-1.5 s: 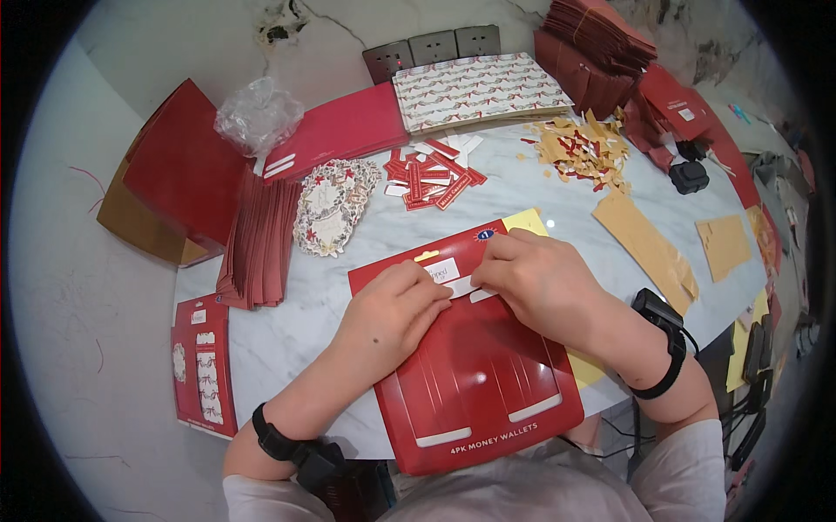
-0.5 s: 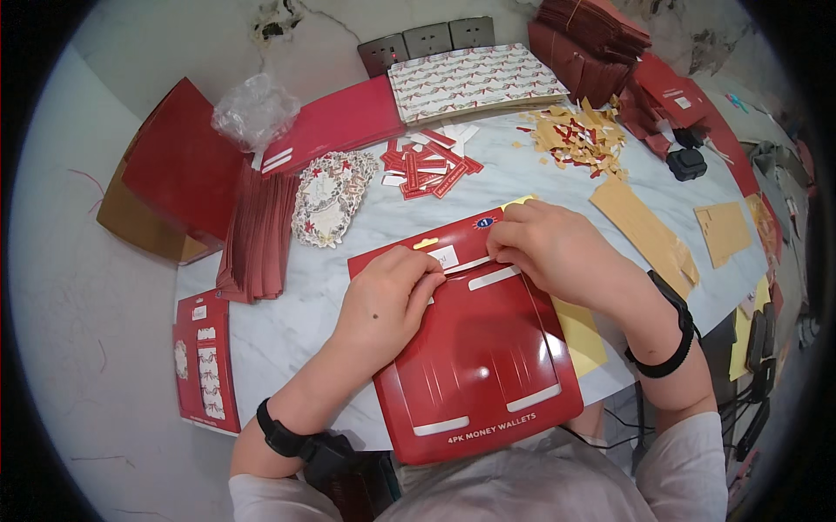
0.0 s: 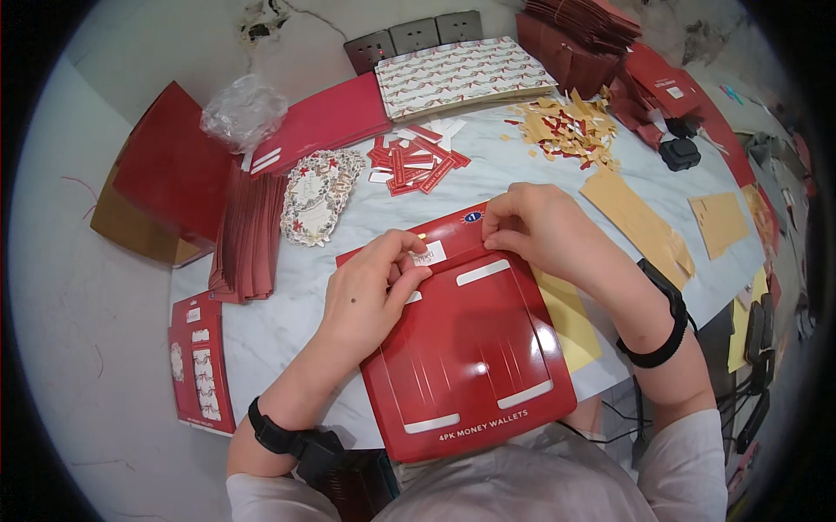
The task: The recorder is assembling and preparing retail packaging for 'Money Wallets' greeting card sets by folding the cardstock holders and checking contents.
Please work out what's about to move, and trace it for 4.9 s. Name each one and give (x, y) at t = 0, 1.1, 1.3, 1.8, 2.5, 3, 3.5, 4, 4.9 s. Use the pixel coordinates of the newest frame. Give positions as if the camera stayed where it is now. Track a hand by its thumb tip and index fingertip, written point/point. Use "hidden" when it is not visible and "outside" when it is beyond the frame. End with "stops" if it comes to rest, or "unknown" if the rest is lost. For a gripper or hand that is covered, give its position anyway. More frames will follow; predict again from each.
red cardstock money wallet holder: (455, 334) (454, 334) (455, 331) (455, 332) (456, 332) (456, 332) (456, 333) (454, 336) (483, 343)
left hand: (422, 271)/(416, 261) (408, 276)/(446, 256) (384, 273)/(390, 261) (379, 278)/(363, 273) (377, 298)/(399, 243) (446, 362)/(426, 278) (449, 361)/(427, 278) (408, 280)/(417, 240) (418, 301)/(427, 269)
right hand: (497, 242)/(499, 234) (496, 272)/(492, 263) (496, 270)/(496, 261) (500, 279)/(496, 266) (494, 274)/(479, 252) (497, 279)/(481, 254) (480, 297)/(462, 262) (496, 259)/(483, 239) (478, 228)/(469, 205)

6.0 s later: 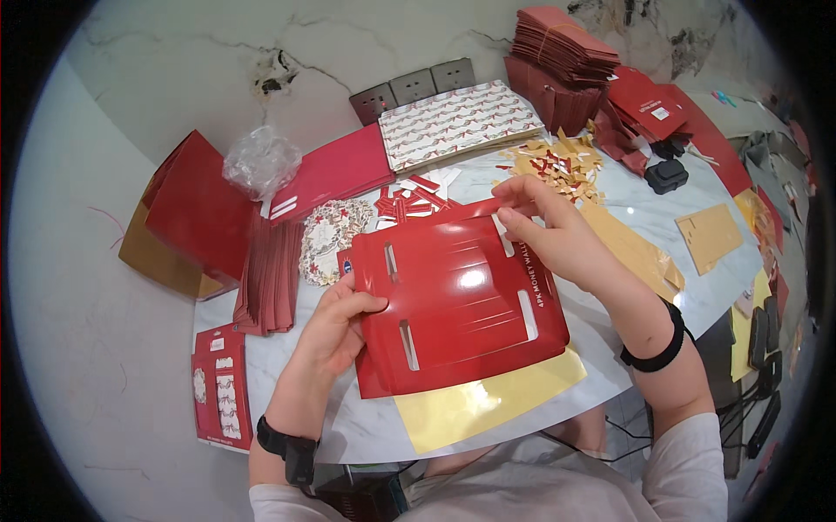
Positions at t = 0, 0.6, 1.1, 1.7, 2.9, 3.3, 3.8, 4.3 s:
red cardstock money wallet holder: (457, 300) (453, 312) (458, 324) (454, 337) (449, 351) (451, 351) (451, 350) (443, 328)
left hand: (383, 298)/(388, 264) (399, 301)/(402, 271) (373, 288)/(358, 269) (404, 332)/(417, 319) (432, 382)/(437, 350) (414, 353)/(436, 342) (416, 350)/(436, 342) (442, 357)/(446, 319)
right hand: (500, 211)/(499, 197) (485, 270)/(481, 204) (496, 286)/(487, 252) (491, 310)/(475, 300) (485, 388)/(474, 341) (487, 393)/(473, 342) (490, 379)/(474, 340) (493, 335)/(486, 324)

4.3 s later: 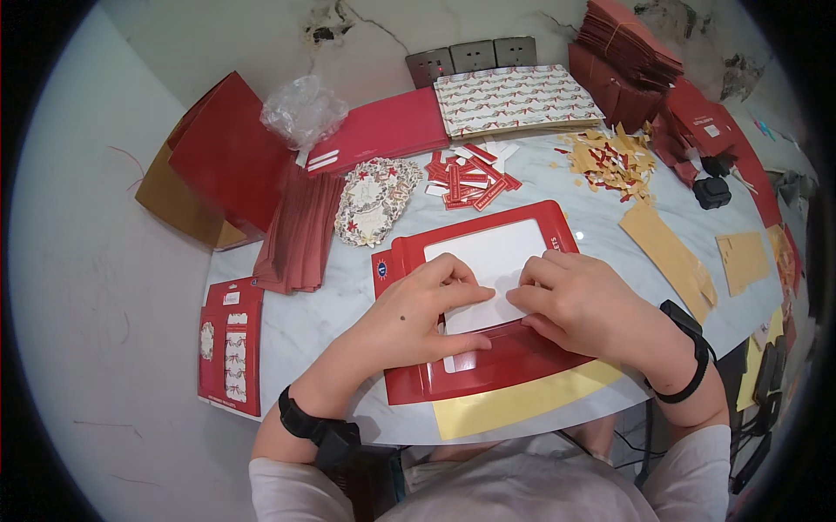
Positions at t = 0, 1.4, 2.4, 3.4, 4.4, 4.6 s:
left hand: (481, 337)/(491, 297) (464, 289)/(473, 272) (465, 296)/(469, 271) (471, 301)/(465, 261) (461, 289)/(455, 267) (446, 268)/(436, 250)
right hand: (536, 321)/(531, 308) (521, 280)/(513, 260) (512, 292)/(510, 270) (511, 290)/(505, 247) (535, 225)/(532, 209) (562, 192)/(562, 183)

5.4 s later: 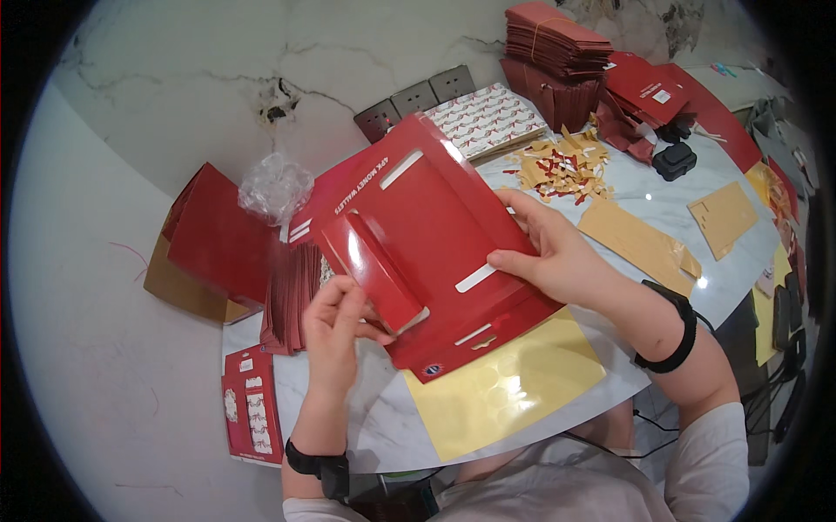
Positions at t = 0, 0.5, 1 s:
red cardstock money wallet holder: (438, 241) (460, 347) (471, 319)
left hand: (349, 289)/(359, 286) (393, 301)/(380, 264) (382, 286)/(388, 273)
right hand: (489, 258)/(480, 198) (511, 299)/(470, 254) (497, 255)/(494, 236)

